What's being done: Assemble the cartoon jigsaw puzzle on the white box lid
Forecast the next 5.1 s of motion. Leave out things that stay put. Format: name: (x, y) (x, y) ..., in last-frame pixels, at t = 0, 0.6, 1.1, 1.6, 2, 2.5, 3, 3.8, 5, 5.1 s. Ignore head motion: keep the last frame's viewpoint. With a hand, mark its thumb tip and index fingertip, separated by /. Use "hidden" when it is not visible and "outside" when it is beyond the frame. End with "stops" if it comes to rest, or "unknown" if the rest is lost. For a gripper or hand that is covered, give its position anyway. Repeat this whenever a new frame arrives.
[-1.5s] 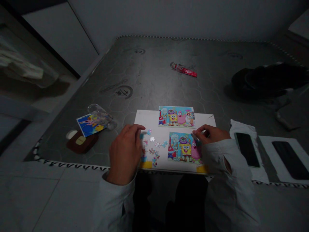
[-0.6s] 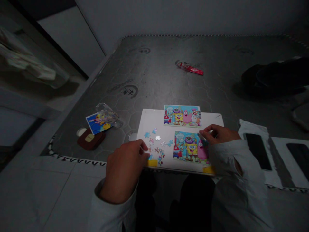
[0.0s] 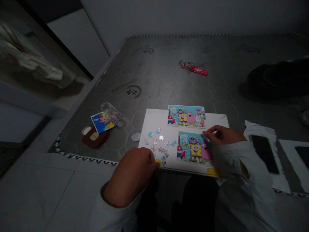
light blue puzzle piece: (174, 143) (174, 143) (174, 143) (174, 143) (174, 143) (174, 143) (174, 143) (197, 137) (196, 140) (199, 141)
left hand: (153, 162)/(152, 166) (150, 183)/(154, 185) (153, 147)/(152, 146) (166, 145)/(166, 141) (166, 145)/(166, 143) (169, 145)/(170, 140) (169, 145)/(172, 142) (181, 143)/(192, 133) (191, 140)/(193, 143) (192, 141)/(196, 143)
right hand: (204, 132)/(207, 136) (205, 132)/(208, 135) (204, 132)/(208, 136) (205, 132)/(207, 136) (206, 132)/(209, 135) (207, 132)/(211, 135) (212, 132)/(214, 135) (201, 136)/(199, 137) (197, 142)/(196, 142) (200, 141)/(199, 141)

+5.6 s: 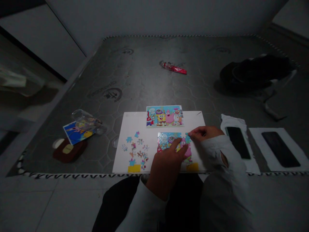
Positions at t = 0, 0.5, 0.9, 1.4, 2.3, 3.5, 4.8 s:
left hand: (184, 155)/(187, 145) (185, 155)/(186, 145) (185, 155)/(186, 145) (183, 155)/(185, 144) (183, 154)/(185, 144) (142, 138)/(143, 134) (131, 148)/(134, 145)
right hand: (188, 134)/(191, 136) (188, 134)/(190, 135) (188, 135)/(190, 136) (188, 133)/(191, 134) (188, 132)/(189, 133) (187, 128)/(187, 131) (184, 128)/(185, 131)

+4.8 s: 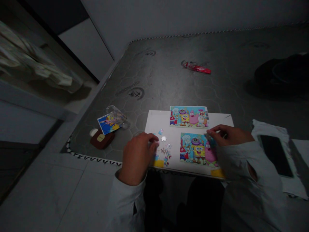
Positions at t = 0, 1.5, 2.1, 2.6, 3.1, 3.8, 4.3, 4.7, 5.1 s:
white patterned puzzle piece: hidden (161, 128) (163, 132) (168, 135) (171, 137) stops
left hand: (155, 144)/(157, 141) (165, 132)/(163, 125) (167, 135)/(161, 131) (171, 136)/(166, 134) (173, 138)/(170, 135) (175, 141)/(174, 134) (175, 140)/(172, 133) stops
right hand: (209, 131)/(209, 134) (176, 139)/(177, 142) (175, 140)/(174, 142) (176, 137)/(170, 132) (177, 137)/(171, 136) (178, 137)/(174, 137) (177, 137)/(176, 136) stops

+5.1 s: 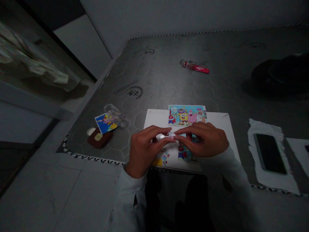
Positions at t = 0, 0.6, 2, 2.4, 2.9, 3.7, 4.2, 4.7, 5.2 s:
white patterned puzzle piece: (171, 134) (172, 134) (172, 135) (168, 136) (162, 138) (162, 138) (162, 138) (162, 138) hidden
pale pink puzzle piece: hidden hidden hidden hidden hidden (156, 141) (156, 141) (156, 141) (166, 136)
left hand: (176, 138)/(172, 132) (174, 137)/(171, 132) (173, 140)/(172, 132) (167, 148)/(174, 142) (155, 136)/(160, 131) (145, 142)/(146, 138) (147, 143)/(147, 140) (147, 141)/(149, 141) (166, 139)/(167, 134)
right hand: (176, 134)/(174, 134) (175, 135)/(173, 135) (180, 136)/(177, 134) (185, 131)/(184, 131) (185, 129)/(183, 128) (194, 124)/(194, 124) (194, 124)/(196, 125) (199, 123)/(199, 125) (186, 131)/(184, 131)

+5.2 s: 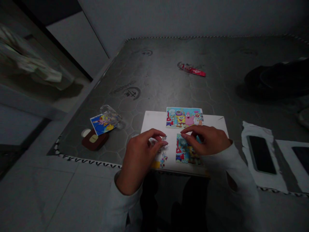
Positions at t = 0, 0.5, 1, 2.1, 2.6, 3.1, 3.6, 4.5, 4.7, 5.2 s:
pale pink puzzle piece: (164, 139) (166, 138) (167, 138) (167, 138) (168, 137) (183, 131) (182, 137) hidden hidden hidden
left hand: (164, 141)/(165, 137) (167, 139)/(164, 138) (163, 141)/(164, 137) (164, 138)/(166, 136) (163, 137)/(168, 135) (165, 147)/(164, 141) (162, 158)/(163, 151) (170, 142)/(169, 143) (168, 143)/(167, 145) (144, 149)/(144, 150)
right hand: (183, 133)/(181, 133) (170, 139)/(166, 132) (168, 139)/(168, 136) (166, 142)/(170, 137) (165, 143)/(171, 137) (179, 136)/(184, 133) (180, 140)/(187, 136) (170, 148)/(171, 142) (167, 149)/(169, 144) (166, 160)/(167, 153)

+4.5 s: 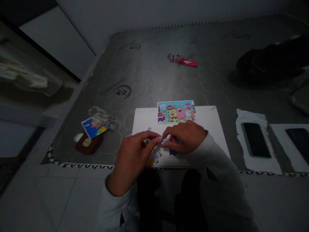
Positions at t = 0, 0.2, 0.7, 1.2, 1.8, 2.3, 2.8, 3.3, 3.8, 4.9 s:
multicolored puzzle piece: hidden hidden (160, 153) (161, 152) (165, 149) (161, 137) (160, 138) (159, 136) (159, 137) (206, 136)
left hand: (160, 138)/(160, 140) (158, 139)/(158, 142) (136, 147)/(137, 149) (137, 144)/(136, 146) (141, 142)/(139, 144) (150, 144)/(149, 140) (156, 142)/(158, 136) (155, 140)/(157, 134) (154, 140)/(156, 133) (189, 152)/(192, 142)
right hand: (162, 145)/(163, 138) (159, 145)/(162, 140) (160, 156)/(161, 149) (164, 155)/(160, 148) (166, 155)/(164, 151) (164, 137)/(160, 136) (157, 140)/(162, 137) (158, 138)/(161, 136) (162, 137)/(161, 134) (206, 137)/(211, 141)

